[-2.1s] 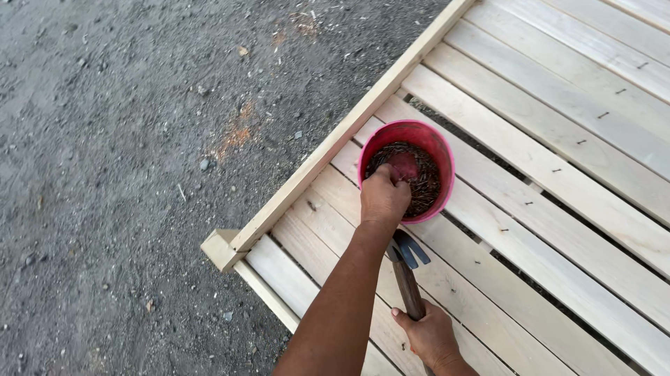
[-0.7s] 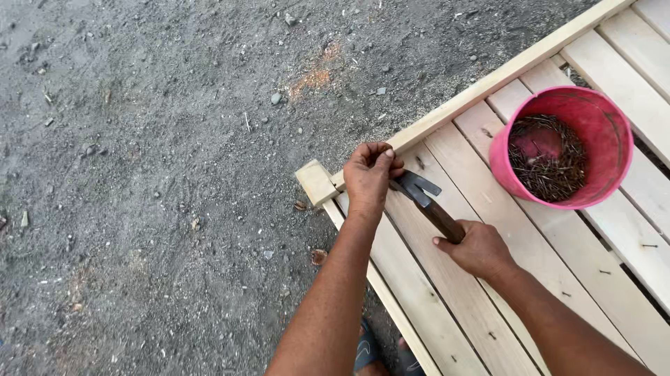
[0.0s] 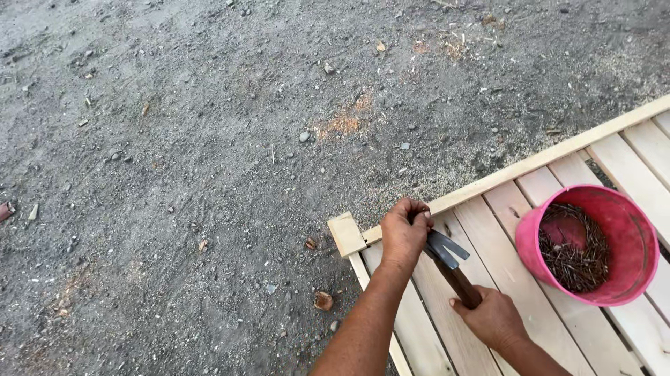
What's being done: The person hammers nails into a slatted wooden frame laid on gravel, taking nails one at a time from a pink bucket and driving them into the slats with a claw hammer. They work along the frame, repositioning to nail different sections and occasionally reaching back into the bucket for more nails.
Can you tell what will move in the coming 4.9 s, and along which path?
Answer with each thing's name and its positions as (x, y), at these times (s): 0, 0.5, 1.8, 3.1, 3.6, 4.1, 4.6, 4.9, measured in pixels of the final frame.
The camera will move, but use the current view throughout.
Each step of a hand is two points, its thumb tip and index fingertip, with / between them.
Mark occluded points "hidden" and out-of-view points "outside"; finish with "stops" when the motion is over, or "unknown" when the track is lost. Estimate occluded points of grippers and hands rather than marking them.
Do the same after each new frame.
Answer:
claw hammer with wooden handle: (453, 274) (444, 250) (430, 235) (425, 230) (414, 231) (413, 231) (408, 231) (418, 229)
left hand: (424, 214)/(427, 210) (412, 204)/(413, 202) (365, 224)/(362, 221) (375, 217)/(373, 215) (373, 219)/(370, 217) (366, 237)/(366, 226) (376, 247)/(365, 232) (377, 244)/(367, 233)
right hand: (452, 302)/(466, 304) (447, 286)/(461, 283) (435, 272)/(448, 271) (430, 269)/(444, 271) (423, 270)/(438, 271) (417, 265)/(430, 268) stops

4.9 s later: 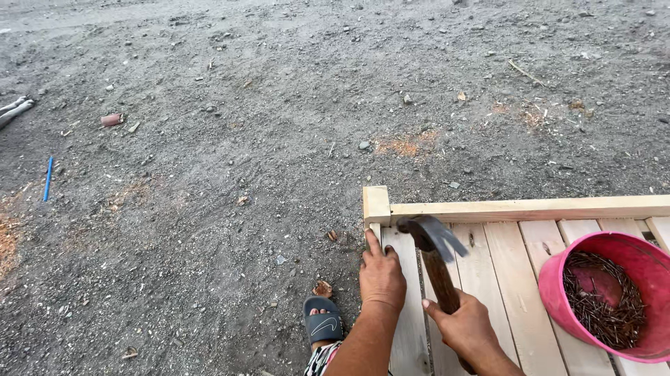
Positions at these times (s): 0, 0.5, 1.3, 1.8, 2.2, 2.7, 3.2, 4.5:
claw hammer with wooden handle: (437, 266) (427, 264) (435, 263) (444, 265) (451, 267) (462, 264) (465, 265) (483, 284)
left hand: (391, 268)/(385, 254) (388, 269)/(385, 255) (370, 263)/(371, 258) (339, 295)/(346, 294) (585, 320)/(596, 320) (597, 291)/(596, 288) (585, 300)/(591, 297) (415, 239)/(413, 236)
right hand: (424, 301)/(436, 312) (420, 301)/(437, 312) (426, 300)/(439, 310) (428, 298)/(441, 315) (429, 298)/(447, 317) (440, 294)/(459, 311) (445, 298)/(460, 314) (468, 324)/(484, 340)

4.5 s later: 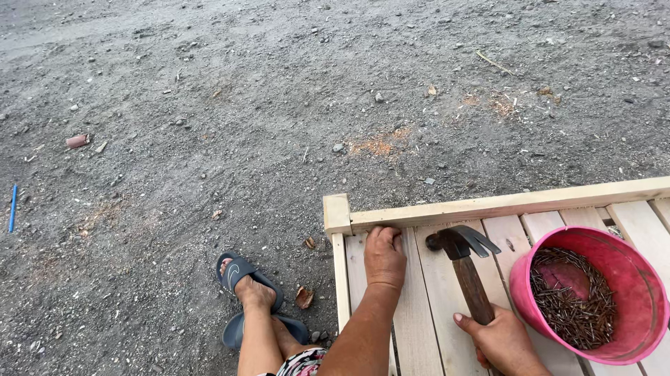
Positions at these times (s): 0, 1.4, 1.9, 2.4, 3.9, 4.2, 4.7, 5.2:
claw hammer with wooden handle: (468, 277) (451, 266) (451, 262) (438, 263) (475, 274) (457, 260) (459, 261) (463, 260)
left hand: (398, 238)/(397, 235) (396, 261)/(399, 258) (395, 264)/(398, 261) (393, 264)/(396, 260) (470, 240)/(473, 236) (548, 310)/(551, 307) (562, 310)/(569, 306) (574, 295)/(571, 288)
right hand: (456, 318)/(473, 333) (441, 301)/(458, 296) (438, 296)/(453, 293) (435, 301)/(451, 295) (455, 301)/(472, 318) (442, 297)/(457, 311) (442, 298)/(460, 311) (446, 299)/(471, 312)

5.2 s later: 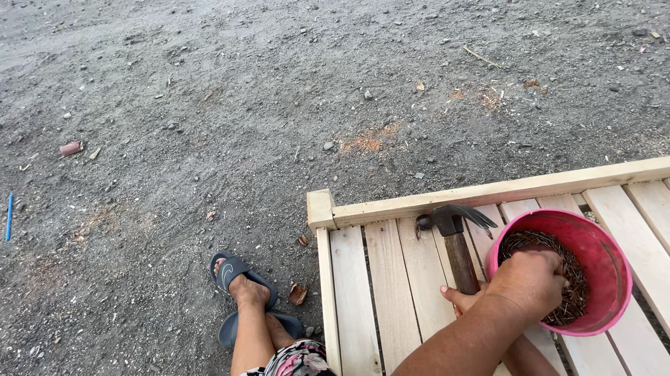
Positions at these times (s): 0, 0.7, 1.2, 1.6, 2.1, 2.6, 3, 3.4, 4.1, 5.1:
claw hammer with wooden handle: (457, 253) (460, 252) (464, 253) (469, 260) (511, 262) (477, 269) (475, 271) (475, 272) (463, 267) (454, 260)
pink bucket of nails: (560, 272) (560, 272) (560, 272) (560, 272) (593, 259) stops
small metal nail: hidden hidden hidden (454, 253) (406, 232) hidden hidden hidden hidden hidden
left hand: (563, 282)/(561, 275) (557, 283)/(569, 267) (562, 272)/(580, 268) (450, 255)/(454, 231) (407, 233)/(406, 232) (418, 235)/(418, 235) (420, 235)/(419, 233) (419, 235)/(419, 232) (421, 237)/(418, 235) (409, 248)/(412, 245)
right hand: (441, 292)/(466, 304) (441, 298)/(469, 299) (446, 289)/(467, 309) (455, 294)/(470, 313) (490, 296)/(506, 314) (469, 307)/(484, 317) (466, 309)/(482, 309) (466, 309)/(483, 303) (455, 300)/(471, 293) (451, 293)/(466, 290)

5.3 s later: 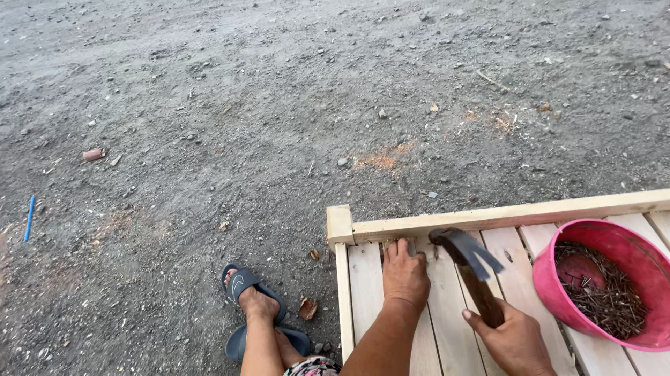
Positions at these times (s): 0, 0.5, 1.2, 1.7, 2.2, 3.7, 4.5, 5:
claw hammer with wooden handle: (474, 280) (476, 281) (474, 275) (504, 273) (503, 274) (495, 274) (496, 273) (506, 276)
small metal nail: hidden hidden hidden hidden hidden hidden (607, 284) (431, 271)
left hand: (419, 265)/(421, 264) (421, 266)/(422, 265) (418, 266)/(419, 266) (424, 257)/(423, 262) (590, 311)/(592, 309) (591, 321)/(590, 319) (594, 288)/(593, 286) (423, 272)/(423, 266)
right hand: (465, 312)/(481, 302) (465, 310)/(478, 305) (463, 306)/(478, 306) (484, 303)/(501, 326) (479, 298)/(492, 319) (479, 303)/(490, 322) (479, 303)/(489, 321) (481, 305)/(495, 325)

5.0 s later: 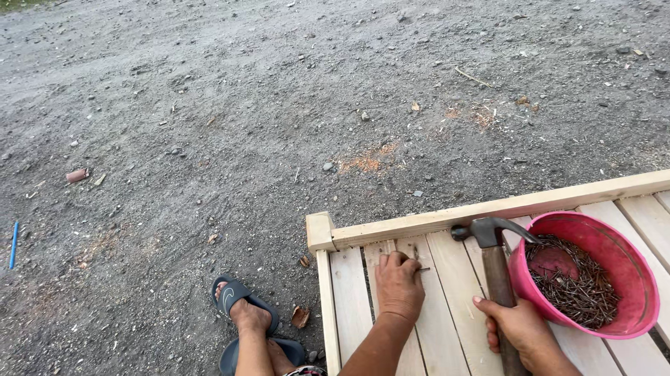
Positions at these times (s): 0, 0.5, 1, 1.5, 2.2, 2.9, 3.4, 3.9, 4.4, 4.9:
claw hammer with wooden handle: (496, 269) (532, 273) (502, 274) (504, 277) (503, 279) (504, 285) (498, 279) (485, 277) (498, 266) (496, 272)
pink bucket of nails: (585, 274) (613, 273) (621, 273) stops
small metal nail: (423, 269) (425, 257) (426, 244) hidden hidden hidden hidden hidden hidden hidden
left hand: (416, 271)/(415, 266) (425, 269)/(427, 261) (423, 246)/(427, 242) (439, 242)/(440, 240) (451, 248)/(450, 245) (453, 249)/(453, 246) (453, 254)/(453, 248) (451, 281)/(450, 277) (446, 277)/(450, 268) (448, 275)/(451, 268)
right hand: (474, 300)/(489, 319) (513, 307)/(529, 322) (497, 314)/(516, 327) (494, 317)/(511, 325) (495, 319)/(511, 315) (495, 323)/(509, 312) (490, 316)/(509, 314) (483, 311)/(501, 307) (492, 298)/(510, 295) (489, 301)/(503, 292)

